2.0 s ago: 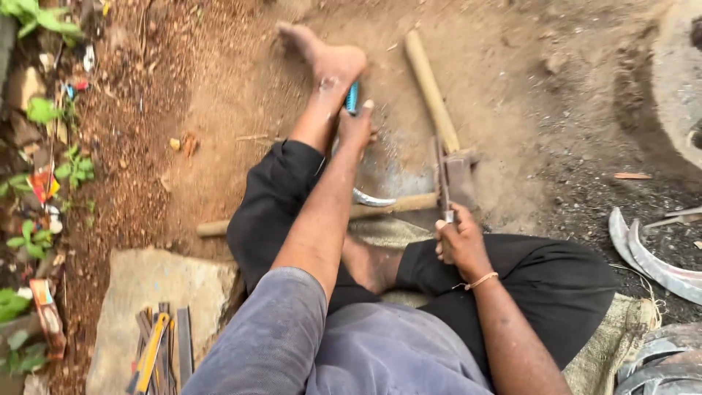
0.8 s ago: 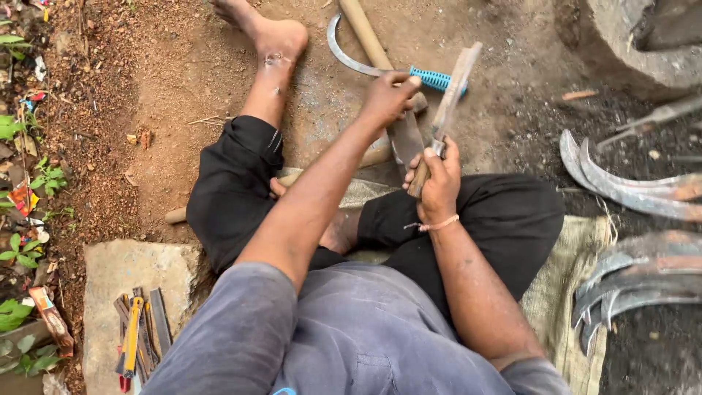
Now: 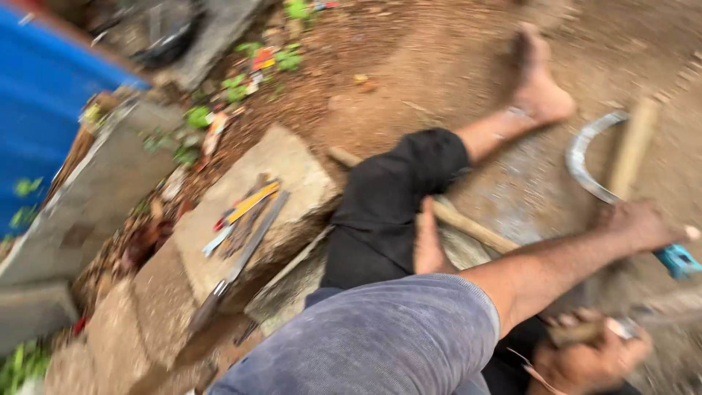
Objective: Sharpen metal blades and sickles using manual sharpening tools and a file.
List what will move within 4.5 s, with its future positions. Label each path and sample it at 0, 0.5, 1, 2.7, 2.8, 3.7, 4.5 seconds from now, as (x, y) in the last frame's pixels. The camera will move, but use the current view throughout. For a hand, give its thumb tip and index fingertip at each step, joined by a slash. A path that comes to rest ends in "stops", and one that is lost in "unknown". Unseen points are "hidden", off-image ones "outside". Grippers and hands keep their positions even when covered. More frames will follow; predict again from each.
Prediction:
sickle with blue handle: (592, 188) (514, 236) (601, 87) (493, 197) (493, 197) (561, 137) (554, 11)
metal file with wooden handle: (653, 314) (698, 297) (598, 267) (540, 261) (540, 261) (584, 272) (585, 267)
left hand: (687, 233)/(650, 211) (487, 259)/(501, 239) (514, 154)/(538, 110) (459, 196)/(450, 185) (463, 217)/(460, 196) (476, 197)/(486, 168) (495, 108)/(477, 88)
right hand: (609, 319)/(612, 308) (685, 295)/(649, 290) (594, 282)/(590, 281) unknown

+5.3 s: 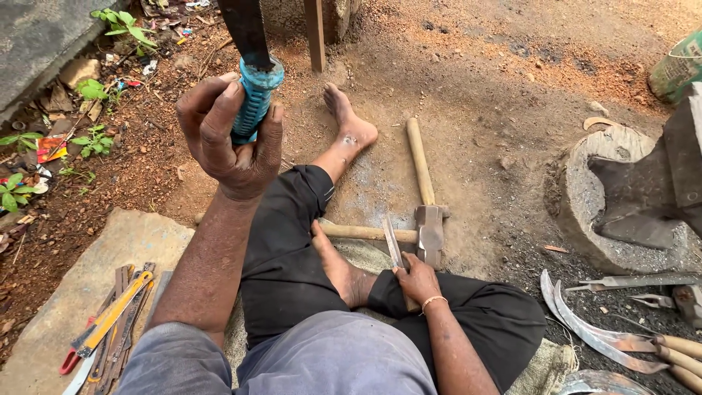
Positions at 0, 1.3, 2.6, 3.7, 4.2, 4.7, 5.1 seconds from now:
sickle with blue handle: (244, 22) (334, 265) (340, 266) (340, 267) (341, 261) (350, 254) (350, 251)
metal file with wooden handle: (395, 252) (415, 262) (387, 275) (358, 278) (391, 254) (351, 278) (347, 267)
left hand: (278, 109)/(238, 96) (319, 324)/(317, 287) (319, 323)/(322, 290) (319, 317)/(328, 287) (323, 313)/(332, 284) (327, 306)/(337, 277) (323, 304)/(330, 274)
right hand: (396, 269)/(404, 252) (421, 275)/(429, 252) (396, 291)/(399, 267) (380, 296)/(377, 281) (402, 276)/(400, 267) (390, 291)/(383, 272) (370, 293)/(366, 267)

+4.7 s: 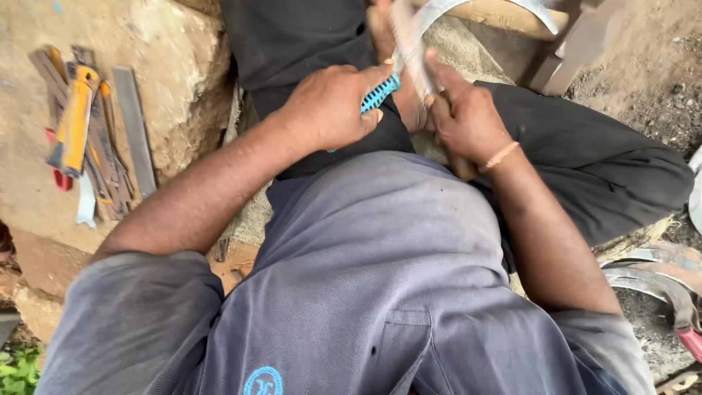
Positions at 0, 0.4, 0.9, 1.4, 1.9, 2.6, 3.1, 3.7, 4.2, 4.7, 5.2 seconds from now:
sickle with blue handle: (422, 20) (423, 12) (403, 30) outside outside outside outside outside outside outside outside
metal file with wooden handle: (418, 68) (421, 52) outside (472, 37) (527, 25) (615, 81) (598, 59) (669, 35) (656, 22) (602, 13) (601, 29)
left hand: (374, 109)/(392, 61) (368, 106)/(381, 56) (302, 22)/(337, 30) (305, 44)/(326, 24) outside outside outside outside outside outside outside
right hand: (462, 84)/(459, 51) (438, 90)/(438, 43) (505, 51)/outside (468, 74)/(466, 36) (508, 59)/(507, 36) (566, 141)/(593, 106) (548, 138)/(588, 87) (598, 133)/(654, 69) (631, 121)/(679, 70) (626, 85)/(639, 43) (609, 93)/(621, 49)

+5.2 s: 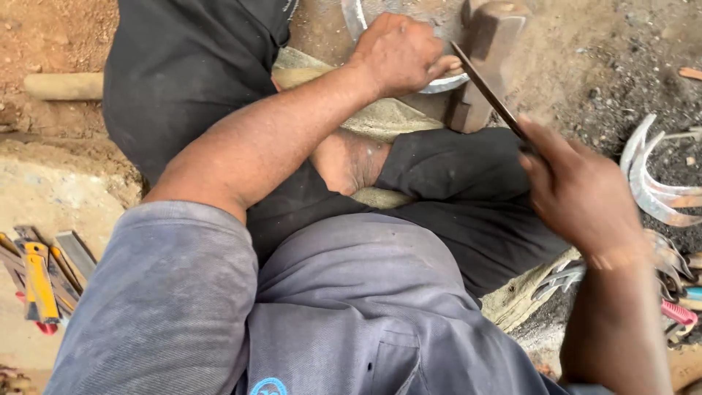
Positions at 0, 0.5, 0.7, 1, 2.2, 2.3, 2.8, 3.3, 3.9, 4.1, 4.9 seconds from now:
sickle with blue handle: (355, 22) (358, 28) (352, 19) (343, 31) (346, 29) (349, 27) (346, 25) (352, 27) (352, 22) (358, 21) (351, 26)
metal file with wooden handle: (494, 99) (480, 87) (477, 83) (444, 80) (472, 108) (464, 92) (439, 72) (467, 114) (433, 70) (470, 110) (452, 105)
left hand: (457, 65)/(424, 57) (459, 70)/(424, 63) (453, 68)/(421, 59) (443, 76)/(410, 63) (443, 74)/(416, 70) (443, 74)/(417, 71) (434, 79)/(417, 75) (439, 80)/(409, 76) (435, 79)/(409, 71) (438, 79)/(409, 73) (431, 81)/(409, 75)
right hand: (517, 149)/(515, 113) (511, 144)/(505, 112) (500, 142)/(497, 108) (475, 120)/(469, 92) (498, 157)/(494, 122) (494, 152)/(488, 119) (473, 135)/(472, 106) (489, 163)/(484, 130) (470, 129)/(463, 100) (489, 158)/(484, 125) (480, 158)/(476, 124)

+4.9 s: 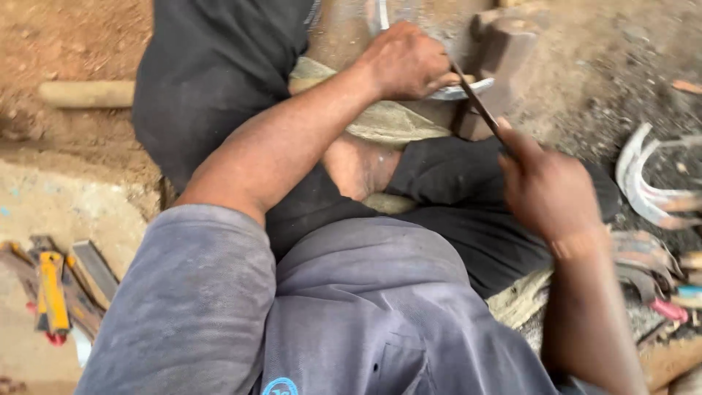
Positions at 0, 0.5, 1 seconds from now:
metal file with wooden handle: (480, 108) (458, 91) (458, 79)
right hand: (504, 162)/(503, 128) (481, 137)/(478, 109) (488, 130)/(484, 102)

